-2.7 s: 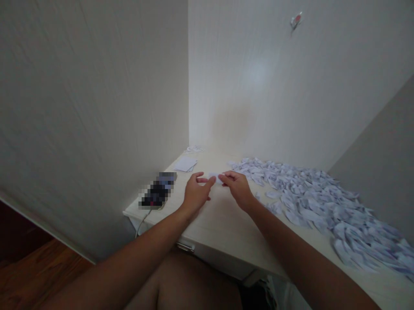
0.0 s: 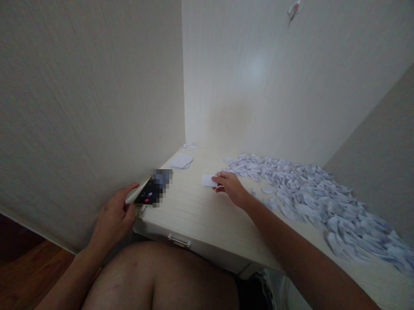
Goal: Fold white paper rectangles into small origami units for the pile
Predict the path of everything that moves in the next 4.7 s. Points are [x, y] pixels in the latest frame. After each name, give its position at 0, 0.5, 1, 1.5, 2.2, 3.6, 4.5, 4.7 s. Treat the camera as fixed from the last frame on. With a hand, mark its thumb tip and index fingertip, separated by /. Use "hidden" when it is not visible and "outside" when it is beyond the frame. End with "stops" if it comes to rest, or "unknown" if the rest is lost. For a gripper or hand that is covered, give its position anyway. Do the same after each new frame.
small white folded paper: [208, 181] [208, 181] [208, 181] [214, 178] [209, 176] [210, 182] [205, 194] [204, 194]
left hand: [134, 201]/[137, 184] [136, 201]/[141, 189] [187, 198]/[192, 187] [212, 182]/[215, 174] [207, 178]/[204, 167] [208, 180]/[207, 179] [200, 189]/[201, 184] [200, 188]/[200, 184]
right hand: [211, 179]/[213, 182] [211, 179]/[214, 182] [210, 178]/[215, 182] [216, 174]/[220, 178] [214, 171]/[213, 178] [210, 186]/[208, 179] [209, 195]/[208, 191] [209, 195]/[206, 192]

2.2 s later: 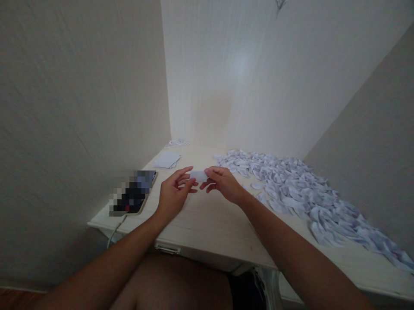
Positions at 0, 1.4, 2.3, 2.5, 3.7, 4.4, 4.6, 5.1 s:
small white folded paper: [199, 177] [200, 182] [194, 195] [193, 195] [193, 196] [193, 197] stops
left hand: [197, 179]/[193, 167] [197, 180]/[196, 179] [189, 189]/[190, 184] [189, 189]/[188, 184] [189, 191]/[192, 191] [190, 193]/[193, 193] [188, 197]/[196, 196] [189, 199]/[193, 200]
right hand: [204, 171]/[203, 178] [200, 187]/[197, 179] [199, 196]/[198, 191] [199, 196]/[195, 192] [198, 196]/[193, 194] stops

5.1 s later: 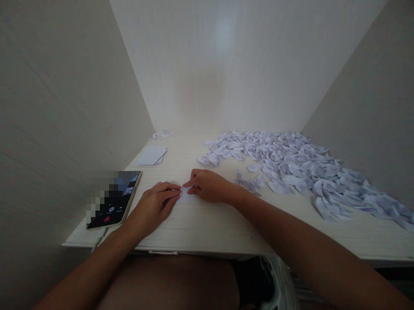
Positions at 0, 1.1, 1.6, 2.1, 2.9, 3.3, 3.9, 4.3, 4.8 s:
left hand: [178, 195]/[185, 195] [180, 196]/[186, 195] [180, 199]/[185, 197] [172, 209]/[177, 197] [183, 201]/[190, 196] [181, 198]/[189, 198] stops
right hand: [189, 189]/[183, 189] [189, 190]/[183, 190] [190, 188]/[184, 188] [190, 189]/[183, 189] [194, 191]/[192, 186] [189, 190]/[194, 189] [189, 189]/[192, 188] [190, 186]/[189, 182] [192, 193]/[186, 191]

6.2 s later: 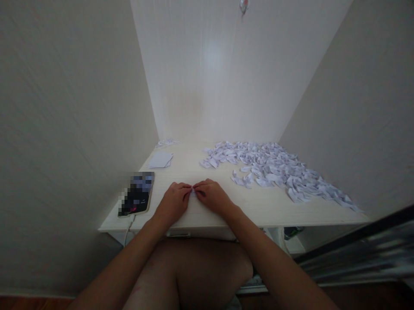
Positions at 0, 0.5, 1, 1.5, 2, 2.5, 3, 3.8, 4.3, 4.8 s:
small white folded paper: [192, 191] [194, 192] [193, 194] [195, 196] [195, 191] [214, 190] [210, 190] [214, 190] [216, 194] [216, 195]
left hand: [189, 191]/[195, 190] [192, 194]/[196, 190] [194, 198]/[195, 194] [194, 198]/[193, 194] [195, 192]/[193, 186] [223, 201]/[217, 193] [220, 197]/[215, 193] [221, 200]/[215, 197] [220, 194]/[214, 197] [218, 191]/[213, 197]
right hand: [197, 192]/[191, 192] [197, 191]/[192, 193] [195, 194]/[191, 189] [202, 208]/[198, 195] [205, 207]/[201, 191] [220, 189]/[216, 185] [217, 194]/[211, 184] [217, 193]/[219, 185] [217, 194]/[220, 189] [222, 193]/[223, 187]

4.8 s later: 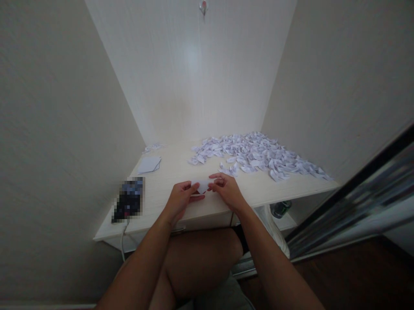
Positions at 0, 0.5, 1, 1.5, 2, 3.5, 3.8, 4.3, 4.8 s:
left hand: [202, 182]/[201, 188] [200, 180]/[200, 184] [192, 176]/[197, 182] [198, 188]/[200, 188] [196, 184]/[196, 183] [194, 193]/[196, 190] [193, 190]/[194, 189] [194, 184]/[193, 185] [196, 182]/[191, 182]
right hand: [208, 184]/[209, 178] [208, 191]/[197, 180] [202, 183]/[201, 186] [204, 186]/[203, 189] [211, 177]/[208, 184] [210, 182]/[206, 183] [206, 190]/[204, 184] [205, 182]/[208, 185] [202, 184]/[205, 183]

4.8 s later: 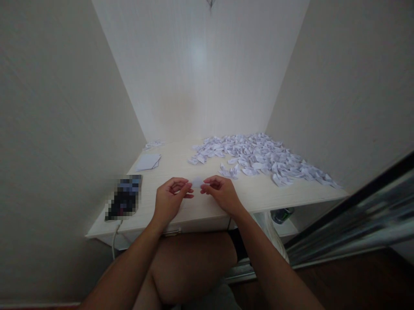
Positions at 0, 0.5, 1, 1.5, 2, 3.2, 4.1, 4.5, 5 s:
small white folded paper: [197, 184] [196, 185] [193, 185] [193, 191] [194, 197] [193, 196] [197, 198] [199, 195] [199, 194]
left hand: [194, 183]/[188, 183] [197, 187]/[191, 180] [200, 187]/[193, 175] [199, 193]/[195, 191] [195, 199]/[198, 198] [191, 193]/[190, 191] [193, 192]/[194, 193] [195, 187]/[197, 190] [194, 185]/[196, 190]
right hand: [200, 185]/[203, 184] [198, 189]/[199, 187] [199, 187]/[201, 190] [203, 189]/[203, 192] [203, 190]/[203, 190] [200, 192]/[199, 192] [203, 194]/[199, 194] [206, 192]/[202, 190] [206, 193]/[200, 190]

